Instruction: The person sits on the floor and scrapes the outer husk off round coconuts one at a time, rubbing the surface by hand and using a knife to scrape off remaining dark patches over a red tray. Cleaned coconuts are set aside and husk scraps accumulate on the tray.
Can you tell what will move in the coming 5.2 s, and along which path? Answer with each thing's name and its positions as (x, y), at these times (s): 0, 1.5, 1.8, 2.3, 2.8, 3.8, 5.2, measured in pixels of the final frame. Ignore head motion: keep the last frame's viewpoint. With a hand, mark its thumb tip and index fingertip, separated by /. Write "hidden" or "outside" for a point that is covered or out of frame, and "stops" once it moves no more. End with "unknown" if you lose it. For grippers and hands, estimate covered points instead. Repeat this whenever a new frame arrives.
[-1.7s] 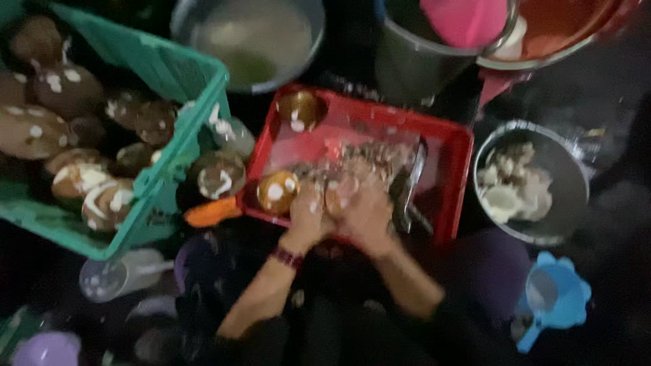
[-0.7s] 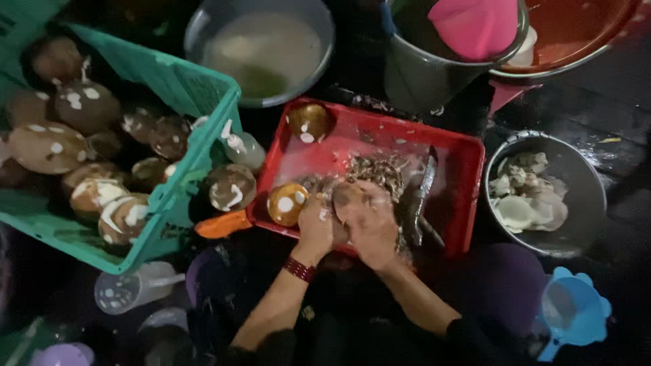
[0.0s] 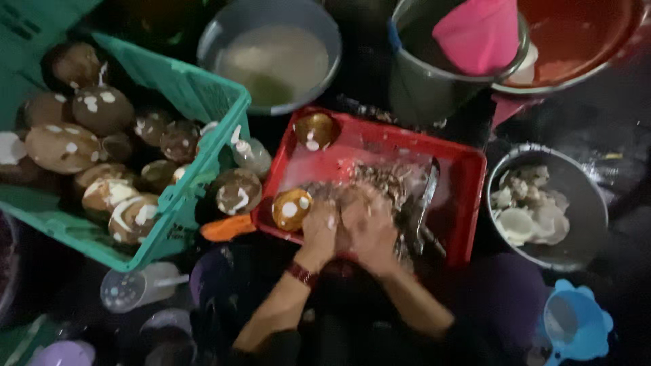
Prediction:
round coconut, brown skin with white flesh: (351, 209) (352, 211) (354, 215) (353, 214) (350, 215) (355, 214) (359, 223)
small dark-bladed knife: hidden (331, 209) (370, 189) (330, 214) (334, 212) (375, 184) (371, 191)
left hand: (358, 219)/(348, 186) (358, 227)/(348, 192) (363, 242)/(347, 189) (348, 209)/(347, 194) (361, 235)/(340, 194) (366, 238)/(349, 188) (364, 252)/(364, 204)
right hand: (366, 201)/(367, 189) (358, 204)/(360, 195) (361, 204)/(359, 197) (362, 209)/(368, 194) (360, 206)/(357, 200) (369, 198)/(366, 187) (374, 199)/(364, 203)

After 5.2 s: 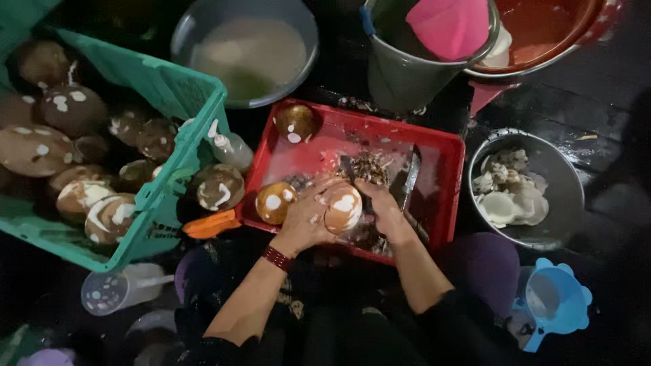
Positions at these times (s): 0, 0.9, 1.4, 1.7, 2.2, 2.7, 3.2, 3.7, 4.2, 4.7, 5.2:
small dark-bladed knife: (353, 177) (358, 183) (326, 197) (317, 192) (325, 201) (339, 189) (351, 178) (350, 172) (364, 177) (369, 174) (375, 171)
left hand: (347, 236)/(344, 189) (351, 218)/(329, 175) (347, 228)/(331, 189) (346, 210)/(341, 181) (348, 228)/(331, 186) (338, 219)/(336, 196) (352, 209)/(331, 177) (350, 226)/(334, 202) (358, 222)/(343, 190) (349, 220)/(337, 183) (349, 228)/(330, 178)
right hand: (356, 185)/(347, 189) (353, 187)/(354, 180) (345, 192)/(355, 175) (346, 190)/(345, 180) (350, 190)/(352, 186) (349, 185)/(347, 185) (351, 187)/(350, 180) (352, 186)/(349, 183) (358, 185)/(353, 188) (349, 189)/(351, 176) (364, 180)/(354, 181)

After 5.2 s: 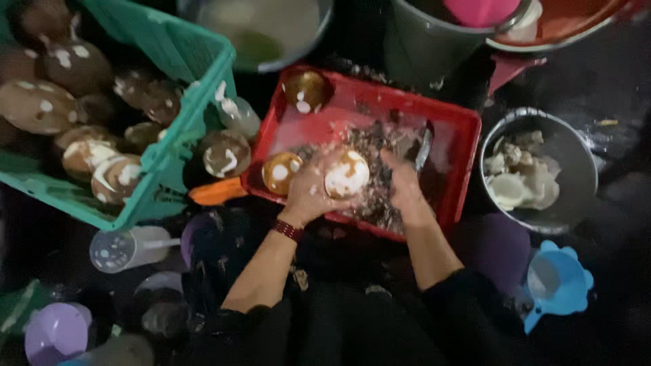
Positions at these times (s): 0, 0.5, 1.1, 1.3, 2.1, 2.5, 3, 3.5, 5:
small dark-bladed knife: (384, 144) (374, 145) (361, 145) (361, 148) (360, 157) (327, 160) (356, 149) (369, 163) (371, 148)
left hand: (355, 201)/(339, 149) (341, 178)/(339, 146) (346, 182)/(347, 158) (355, 188)/(332, 151) (346, 187)/(333, 151) (352, 199)/(338, 163) (350, 200)/(339, 155) (355, 206)/(325, 156) (355, 205)/(330, 156)
right hand: (373, 154)/(362, 154) (354, 165)/(359, 155) (359, 158)/(353, 158) (353, 169)/(356, 157) (357, 162)/(356, 158) (356, 161)/(354, 156) (359, 160)/(356, 162) (372, 159)/(363, 159) (374, 156)/(369, 158)

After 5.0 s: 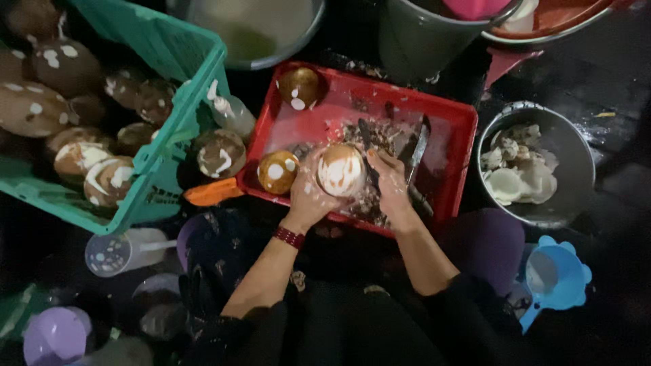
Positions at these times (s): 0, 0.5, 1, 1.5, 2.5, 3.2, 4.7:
left hand: (353, 200)/(326, 150) (353, 189)/(334, 146) (357, 186)/(342, 152) (361, 193)/(344, 146) (355, 194)/(342, 146) (349, 187)/(336, 150) (339, 170)/(336, 156)
right hand: (371, 151)/(366, 153) (362, 152)/(358, 158) (353, 155)/(353, 155) (361, 153)/(354, 151) (360, 156)/(357, 147) (355, 157)/(350, 156) (346, 157)/(349, 148)

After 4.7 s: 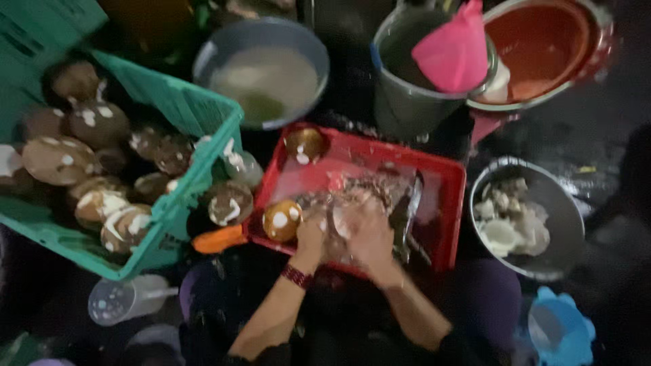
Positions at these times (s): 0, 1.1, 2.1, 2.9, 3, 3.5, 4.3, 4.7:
small dark-bladed knife: hidden (354, 191) (353, 189) (354, 188) (351, 189) (367, 202) (321, 210) (355, 196)
left hand: (339, 223)/(337, 209) (354, 239)/(346, 201) (352, 240)/(340, 208) (349, 237)/(340, 204) (347, 232)/(341, 203) (359, 242)/(345, 196) (344, 228)/(340, 205) (350, 241)/(341, 210)
right hand: (346, 211)/(348, 202) (357, 205)/(351, 209) (351, 211)/(348, 209) (358, 205)/(357, 199) (355, 205)/(354, 200) (363, 202)/(355, 203) (358, 210)/(358, 202) (352, 212)/(350, 211)

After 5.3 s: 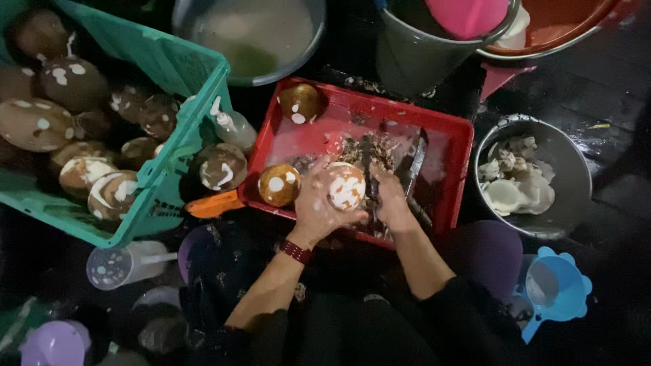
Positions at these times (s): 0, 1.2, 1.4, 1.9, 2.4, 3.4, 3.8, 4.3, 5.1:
round coconut, brown skin with white flesh: (344, 187) (341, 179) (324, 161) (254, 51) (257, 60) (281, 55) (325, 129) (305, 137) (301, 157)
left hand: (360, 209)/(340, 165) (355, 202)/(336, 159) (341, 174)/(312, 139) (277, 62)/(261, 29) (270, 59)/(254, 45) (253, 38)/(279, 33) (287, 123)/(315, 104) (268, 137)/(307, 123) (266, 155)/(301, 141)
right hand: (366, 164)/(359, 167) (362, 167)/(368, 160) (366, 147)/(365, 143) (291, 77)/(296, 79) (280, 59)/(283, 62) (347, 109)/(350, 99) (352, 139)/(355, 109) (391, 185)/(408, 160) (388, 191)/(400, 170)

